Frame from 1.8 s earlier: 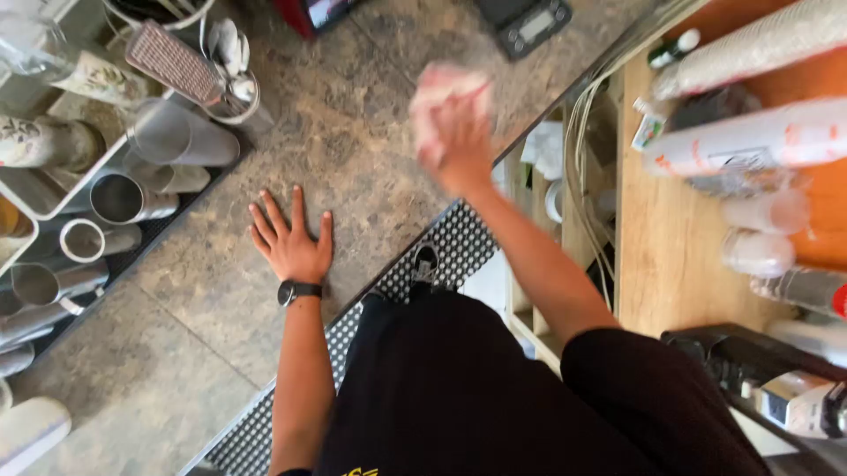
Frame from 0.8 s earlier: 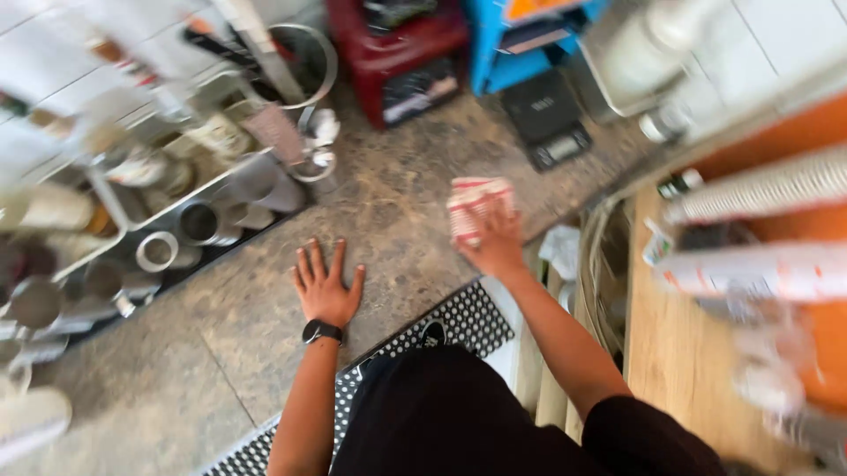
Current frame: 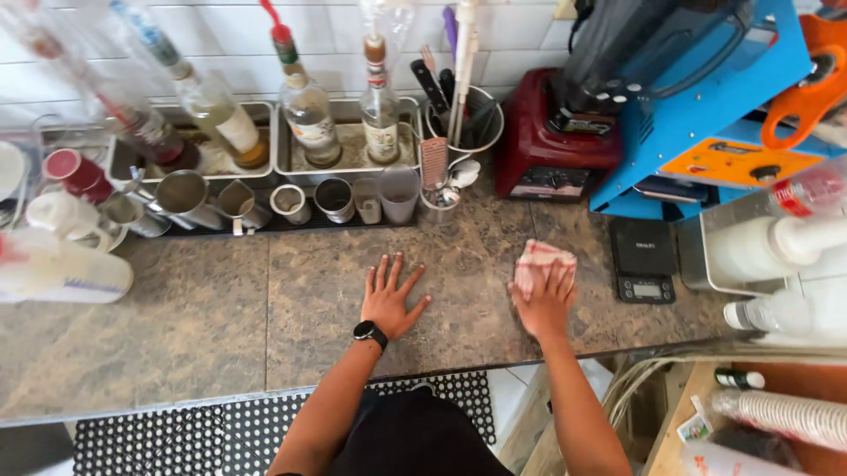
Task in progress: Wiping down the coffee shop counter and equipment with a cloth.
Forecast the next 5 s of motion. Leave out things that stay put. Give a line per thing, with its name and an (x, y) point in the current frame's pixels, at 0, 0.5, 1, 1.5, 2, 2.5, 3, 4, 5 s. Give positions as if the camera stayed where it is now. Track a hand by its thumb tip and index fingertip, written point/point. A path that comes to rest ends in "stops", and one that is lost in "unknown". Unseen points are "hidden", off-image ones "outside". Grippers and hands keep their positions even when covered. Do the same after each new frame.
red and white checked cloth: (544, 267) (466, 321) (504, 278) (444, 278) (236, 311) (313, 302) (288, 273) (104, 339) (53, 370)
left hand: (429, 300)/(423, 268) (423, 298)/(418, 265) (349, 302)/(333, 283) (190, 352)/(161, 329) (130, 335)/(74, 320) (85, 284)/(22, 255) (88, 330)/(23, 300) (137, 369)/(122, 338) (99, 377)/(85, 347)
right hand: (511, 289)/(536, 263) (447, 355)/(453, 315) (473, 303)/(491, 273) (422, 288)/(441, 267) (218, 348)/(222, 310) (294, 329)/(308, 294) (261, 286)/(282, 261) (213, 331)/(220, 299) (225, 335)/(236, 304)

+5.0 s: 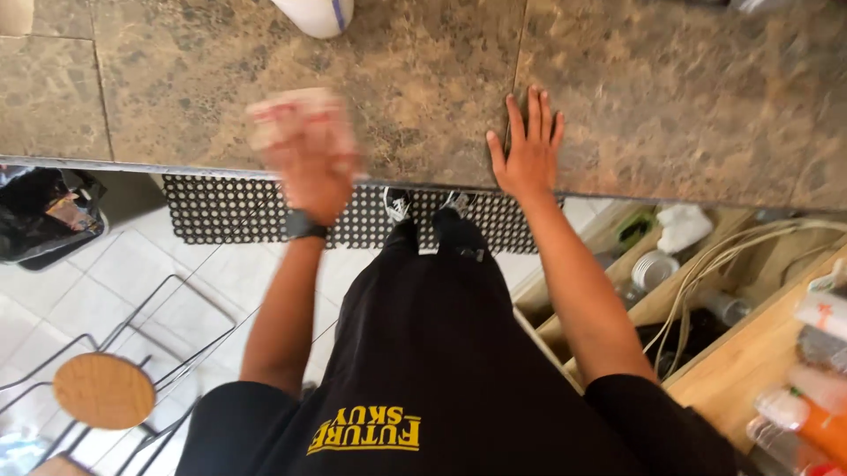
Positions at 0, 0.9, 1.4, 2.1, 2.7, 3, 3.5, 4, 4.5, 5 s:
red and white checked cloth: (302, 128) (665, 157) (731, 168) outside outside (846, 198) (766, 171) (767, 135) (805, 171) (702, 145)
left hand: (345, 148)/(332, 109) (476, 141)/(478, 104) (620, 142)/(629, 103) (609, 150)/(612, 110) (612, 151)/(612, 110) (609, 150)/(618, 109) (619, 148)/(628, 106) (617, 152)/(628, 114) (621, 156)/(629, 116) (664, 170)/(684, 123)
right hand: (487, 132)/(507, 96) (629, 161)/(651, 137) (666, 172)/(709, 144) outside (833, 164)/outside (782, 182)/(796, 168) (707, 183)/(727, 154) (714, 134)/(752, 107) (756, 158)/(787, 154) (752, 158)/(777, 140)

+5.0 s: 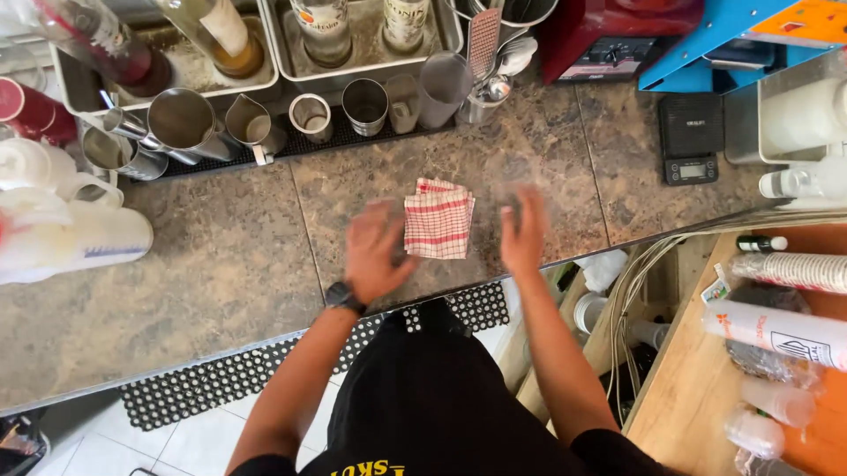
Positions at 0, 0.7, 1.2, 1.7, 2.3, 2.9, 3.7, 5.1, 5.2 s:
red and white checked cloth: (438, 221) (308, 213) (299, 234) (281, 225) (322, 206) (364, 203) (340, 197) (358, 219) (380, 220)
left hand: (422, 252)/(409, 211) (342, 196)/(306, 170) (347, 234)/(316, 208) (342, 229)/(299, 199) (367, 220)/(344, 181) (402, 227)/(400, 194) (388, 218)/(369, 180) (372, 251)/(372, 232) (374, 254)/(377, 234)
right hand: (504, 208)/(517, 186) (507, 217)/(527, 195) (506, 217)/(525, 194) (510, 217)/(529, 193) (510, 213)/(529, 189) (511, 216)/(530, 192) (514, 216)/(533, 191) (468, 235)/(474, 210) (445, 245)/(445, 218)

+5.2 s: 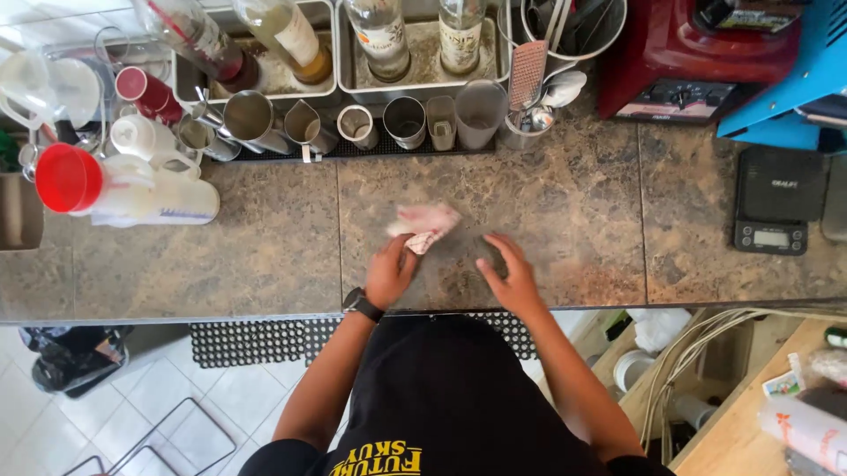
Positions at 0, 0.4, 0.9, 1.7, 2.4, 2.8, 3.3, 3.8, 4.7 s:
red and white checked cloth: (423, 225) (437, 243) (409, 256) outside outside (442, 11) (443, 9) (437, 15) (434, 8)
glass syrup bottle with red pump: (381, 34) (381, 34) (381, 34) (413, 20) (414, 20) (414, 22) (413, 31) (409, 28) (410, 21)
left hand: (411, 255)/(418, 237) (418, 249)/(416, 219) (387, 232)/(398, 215) outside outside outside outside outside outside
right hand: (477, 264)/(484, 237) (464, 232)/(455, 228) (435, 245)/(424, 253) outside outside outside/(442, 1) outside outside outside

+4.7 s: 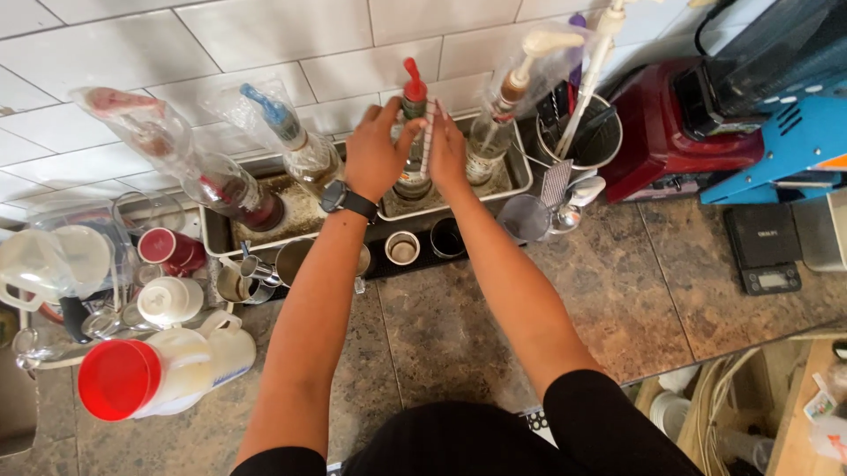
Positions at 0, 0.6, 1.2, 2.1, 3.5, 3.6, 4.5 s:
red and white checked cloth: (429, 138) (421, 152) (424, 148) (423, 149) (432, 145) (433, 144) (494, 154)
right hand: (435, 108)/(427, 103) (428, 153)/(435, 122) (417, 155)/(437, 127) (416, 155)/(430, 110) (435, 131)/(436, 114) (437, 129)/(433, 119) (496, 147)/(505, 125)

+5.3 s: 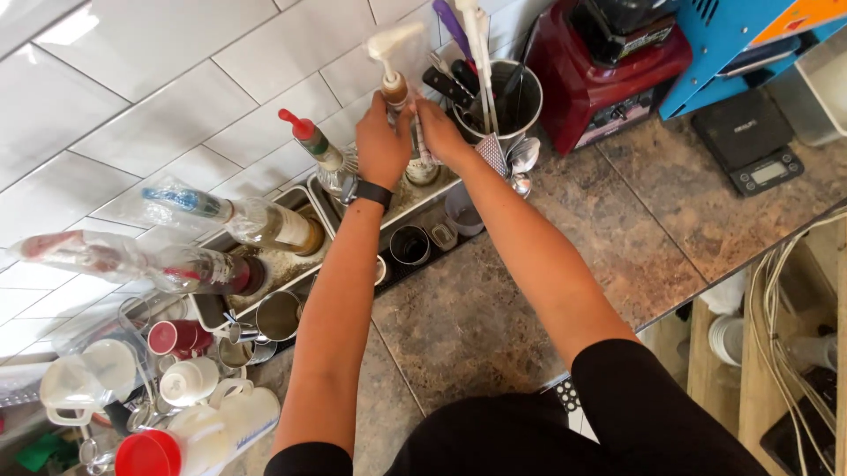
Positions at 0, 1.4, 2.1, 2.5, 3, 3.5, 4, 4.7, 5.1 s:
red and white checked cloth: (420, 132) (407, 125) (406, 136) (411, 137) (409, 131) (413, 136) (410, 138) (488, 184) (479, 327)
left hand: (413, 104)/(390, 102) (393, 101)/(374, 79) (398, 104)/(383, 91) (401, 103)/(371, 92) (399, 98)/(374, 86) (396, 106)/(379, 86) (398, 102)/(387, 107) (410, 166)/(395, 156) (326, 204)/(311, 203)
right hand: (415, 100)/(405, 104) (396, 89)/(397, 107) (408, 108)/(404, 99) (412, 106)/(414, 103) (410, 101)/(399, 99) (412, 101)/(415, 101) (412, 103)/(415, 103) (514, 168)/(507, 142) (492, 304)/(482, 299)

